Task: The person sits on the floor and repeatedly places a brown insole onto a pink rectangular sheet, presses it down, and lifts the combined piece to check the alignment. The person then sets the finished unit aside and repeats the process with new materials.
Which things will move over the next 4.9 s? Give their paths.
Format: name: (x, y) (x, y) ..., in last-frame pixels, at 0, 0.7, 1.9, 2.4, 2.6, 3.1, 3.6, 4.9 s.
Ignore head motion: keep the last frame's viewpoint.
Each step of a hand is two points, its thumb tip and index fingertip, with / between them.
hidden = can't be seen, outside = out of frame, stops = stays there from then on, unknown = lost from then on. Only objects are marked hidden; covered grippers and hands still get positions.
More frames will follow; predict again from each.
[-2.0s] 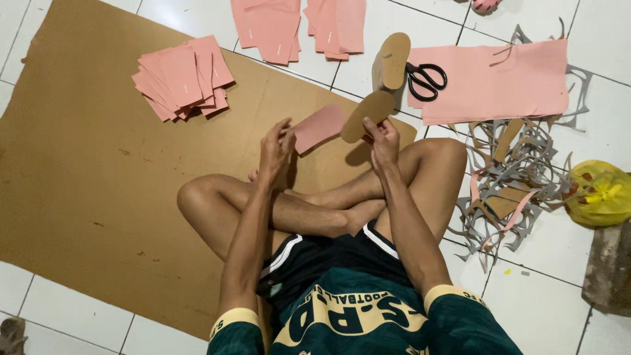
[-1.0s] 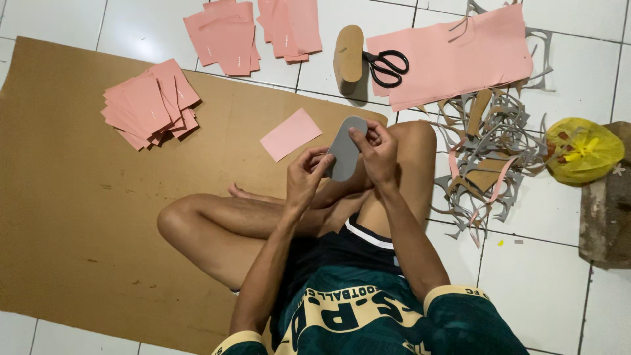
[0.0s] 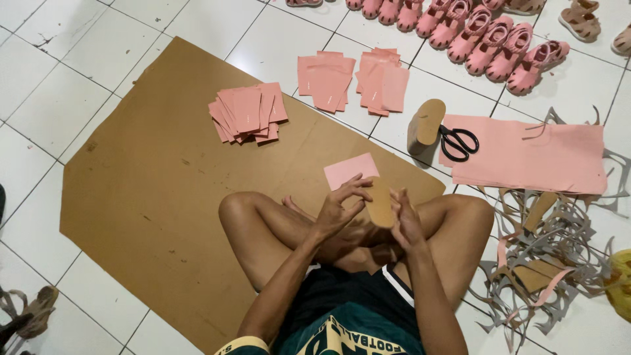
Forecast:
pink rectangular sheet: (351, 171) (355, 173) (354, 155) (349, 171) (345, 165) stops
brown insole with grey underside: (380, 202) (390, 191) (394, 193) (387, 184) (373, 176) (358, 171) (352, 170) (351, 171)
left hand: (365, 202)/(369, 196) (340, 183)/(331, 162) (329, 152)/(335, 145) (334, 163)/(326, 148) (325, 182)/(324, 173) (330, 190)/(333, 171) stops
right hand: (404, 193)/(387, 188) (401, 180)/(401, 177) (411, 179)/(403, 175) (406, 174)/(404, 175) (388, 168)/(393, 163) (367, 157)/(377, 150) (360, 157)/(369, 150) (359, 160)/(367, 154)

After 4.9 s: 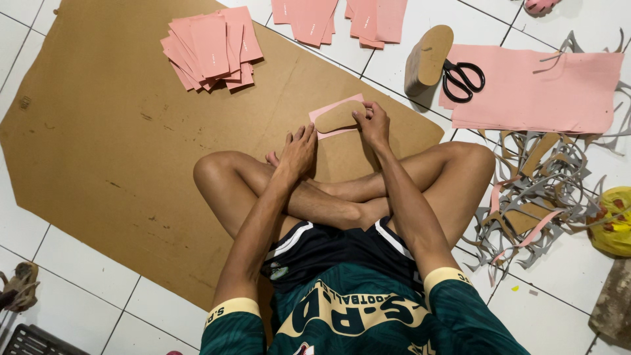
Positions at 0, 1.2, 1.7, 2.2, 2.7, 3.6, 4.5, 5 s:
pink rectangular sheet: (333, 108) (333, 108) (333, 111) (360, 96) (378, 38) (375, 8) (382, 15) (377, 22)
left hand: (315, 142)/(318, 119) (313, 143)/(320, 121) (324, 145)/(318, 127) (322, 128)/(332, 117) (345, 97)/(350, 98) (354, 89)/(343, 103) (353, 95)/(352, 95) (354, 94)/(344, 102)
right hand: (349, 103)/(357, 95) (358, 109)/(369, 101) (352, 110)/(360, 103) (369, 89)/(371, 83) (392, 27)/outside (389, 0)/outside (393, 6)/outside (389, 13)/outside

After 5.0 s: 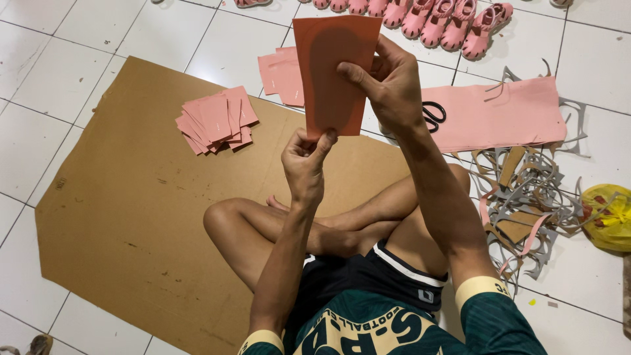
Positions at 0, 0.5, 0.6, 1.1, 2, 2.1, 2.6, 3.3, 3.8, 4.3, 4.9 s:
pink rectangular sheet: (334, 76) (342, 82) (345, 90) (332, 146) (330, 157) (330, 157) (338, 168) (322, 158) stops
left hand: (331, 132)/(325, 141) (330, 139)/(327, 134) (328, 143)/(325, 140) (316, 186)/(298, 173) (348, 216)/(328, 187) (348, 219)/(329, 186) (334, 173)/(339, 158) (323, 196)/(318, 172) (332, 207)/(318, 177) (331, 202)/(315, 172) (323, 176)/(323, 176)
right hand: (341, 69)/(344, 39) (351, 71)/(354, 54) (359, 71)/(359, 65) (348, 119)/(350, 130) (316, 180)/(322, 153) (315, 167)/(324, 140) (389, 143)/(371, 139) (300, 193)/(305, 163) (318, 176)/(328, 148) (343, 158)/(351, 152) (336, 178)/(335, 176)

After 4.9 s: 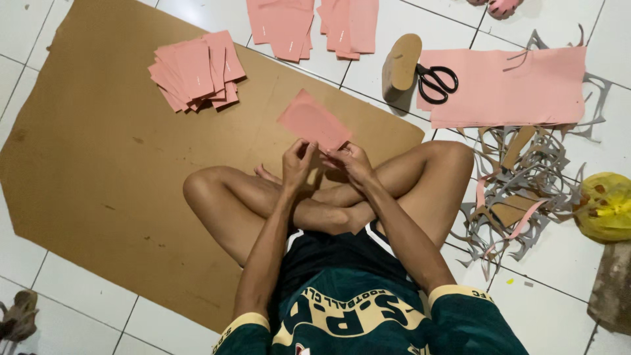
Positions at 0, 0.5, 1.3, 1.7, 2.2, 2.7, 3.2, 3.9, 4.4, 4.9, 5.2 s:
pink rectangular sheet: (315, 122) (317, 128) (322, 123) (322, 129) (331, 124) (211, 80) (218, 80) stops
brown insole with grey underside: (405, 61) (405, 61) (405, 61) (405, 61) (405, 61) (405, 61) (404, 62) (412, 83) (420, 121) (392, 126) (445, 145)
pink rectangular sheet: (363, 26) (363, 26) (363, 26) (363, 26) (363, 26) (363, 26) (363, 26) (363, 26) (368, 17) (354, 125) (401, 137)
left hand: (316, 142)/(317, 142) (307, 138)/(314, 139) (313, 143)/(318, 142) (310, 145)/(317, 146) (317, 144)/(314, 134) (212, 102)/(194, 100) (332, 119)/(328, 116) (340, 66)/(332, 53) (358, 54)/(357, 43) (344, 134)/(344, 135) (355, 128)/(365, 128)
right hand: (330, 145)/(329, 142) (332, 143)/(329, 139) (340, 138)/(332, 136) (338, 140)/(335, 141) (351, 137)/(340, 140) (354, 135)/(342, 134) (386, 85)/(411, 62) (402, 110)/(410, 103) (405, 136)/(404, 132) (366, 143)/(372, 140) (407, 149)/(412, 151)

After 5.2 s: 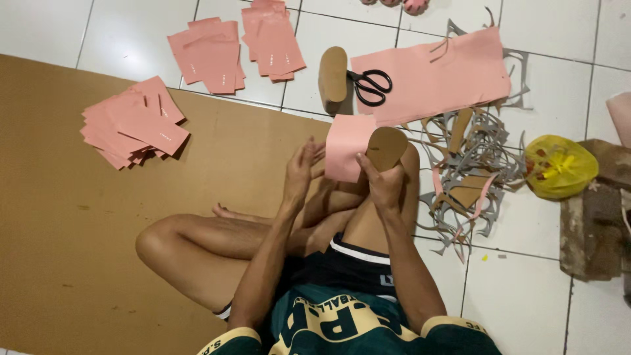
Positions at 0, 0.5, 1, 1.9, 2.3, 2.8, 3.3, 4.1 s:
brown insole with grey underside: (385, 149) (387, 150) (377, 157) (376, 156) (373, 156) (378, 153) (382, 147) (343, 153)
pink rectangular sheet: (348, 147) (342, 147) (334, 145) (331, 148) (328, 151) (332, 147) (333, 141) (279, 151)
left hand: (306, 145)/(316, 142) (341, 168)/(344, 161) (330, 168)/(333, 158) (325, 168)/(327, 158) (323, 170)/(323, 157) (328, 170)/(329, 159) (325, 180)/(318, 157) (264, 164)/(259, 155)
right hand: (359, 155)/(365, 155) (357, 153)/(362, 156) (349, 158)/(352, 162) (346, 157)/(348, 162) (343, 157)/(345, 161) (349, 151)/(354, 155) (349, 148)/(355, 148) (352, 138)/(337, 137)

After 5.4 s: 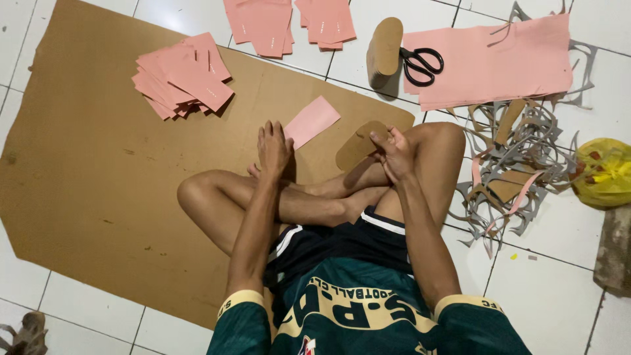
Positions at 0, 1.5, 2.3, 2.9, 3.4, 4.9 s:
brown insole with grey underside: (361, 145) (319, 117) stops
left hand: (291, 136)/(278, 116) (302, 153)/(298, 125) (299, 155)/(298, 126) (299, 153)/(296, 124) (295, 149)/(296, 123) (297, 153)/(300, 127)
right hand: (376, 134)/(376, 124) (328, 102)/(336, 95) (325, 105)/(331, 98) (325, 106)/(333, 99) (325, 108)/(335, 100) (331, 107)/(337, 102)

